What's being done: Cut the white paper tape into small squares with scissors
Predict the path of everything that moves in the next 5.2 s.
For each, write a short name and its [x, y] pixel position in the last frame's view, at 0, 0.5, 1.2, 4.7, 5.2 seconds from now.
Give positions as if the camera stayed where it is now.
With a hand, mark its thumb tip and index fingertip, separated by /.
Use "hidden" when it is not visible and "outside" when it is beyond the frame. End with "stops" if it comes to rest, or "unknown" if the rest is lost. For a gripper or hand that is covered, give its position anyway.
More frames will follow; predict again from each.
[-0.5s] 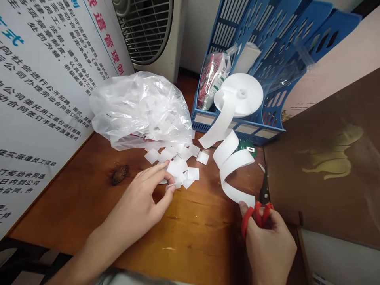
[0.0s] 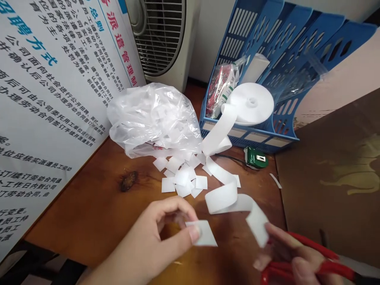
red-handled scissors: [283, 229] [289, 264] [282, 245] hidden hidden
white tape strip: [229, 181] [216, 191] [223, 187] [212, 190] [246, 177]
small white tape square: [203, 234] [211, 233] [206, 233] [186, 239] [183, 219]
left hand: [201, 226]/[195, 230] [210, 233]/[204, 232] [210, 232]/[208, 225] [188, 231]/[190, 230] [184, 214]/[186, 212]

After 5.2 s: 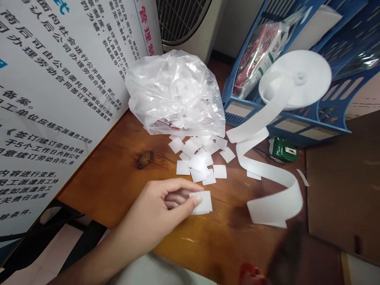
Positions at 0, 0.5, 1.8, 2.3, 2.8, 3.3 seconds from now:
red-handled scissors: hidden [340, 239] hidden [333, 273] [305, 257] [308, 252]
white tape strip: [267, 170] [267, 170] hidden [234, 176] [235, 170] [237, 171]
small white tape square: [201, 202] [203, 174] [258, 268] [229, 225] [223, 214] [226, 213]
left hand: [203, 197]/[203, 195] [204, 179]/[206, 181] [261, 269]/[253, 256] [227, 220]/[221, 223] [226, 214]/[221, 200] [226, 214]/[226, 222]

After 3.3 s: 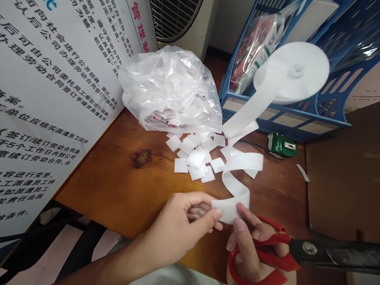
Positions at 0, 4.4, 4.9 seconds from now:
white tape strip: [235, 168] [225, 169] [229, 165]
small white tape square: [224, 211] [203, 213] [202, 211]
left hand: [224, 211]/[225, 219] [206, 211]/[206, 207] [205, 206]/[204, 203]

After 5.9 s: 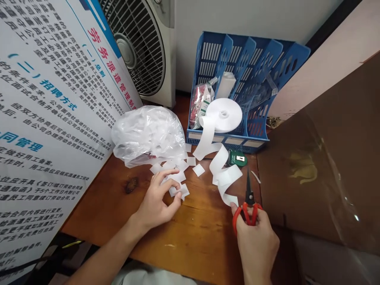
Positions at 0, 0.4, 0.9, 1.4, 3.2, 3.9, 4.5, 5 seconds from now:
red-handled scissors: [250, 198] [253, 201] [314, 238] [234, 238] [256, 246] [241, 237] [232, 220] [233, 209]
white tape strip: [223, 173] [218, 176] [218, 181] [204, 183] [190, 179] [191, 183] stops
small white tape square: [176, 192] [174, 191] [170, 178] [200, 214] [199, 214] [200, 211] [198, 212] [196, 210]
left hand: [177, 193]/[178, 193] [177, 189]/[178, 189] [174, 180]/[173, 181] [202, 218]/[196, 217] [197, 213]/[200, 205] [200, 213]/[202, 204] [197, 213]/[197, 209] [197, 216]/[197, 209]
right hand: [232, 204]/[244, 213] [233, 207]/[241, 210] [249, 219]/[270, 235] [206, 229]/[213, 239] [207, 225]/[223, 239] [205, 217]/[213, 229] [201, 217]/[215, 226] [201, 215]/[217, 224]

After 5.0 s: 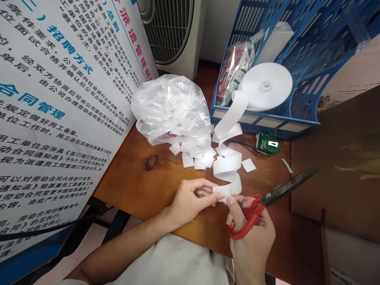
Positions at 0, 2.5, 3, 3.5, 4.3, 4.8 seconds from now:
red-handled scissors: [268, 197] hidden hidden hidden [219, 209] [259, 215]
white tape strip: [227, 164] [216, 163] [217, 164] [216, 164] [216, 163] [260, 156]
small white tape square: [222, 192] [206, 184] [208, 186] [207, 186] [206, 186] [203, 180]
left hand: [224, 199]/[222, 191] [207, 180]/[207, 180] [209, 181]/[210, 181] [209, 183]/[209, 182] [208, 182]/[208, 182] [202, 178]/[202, 175]

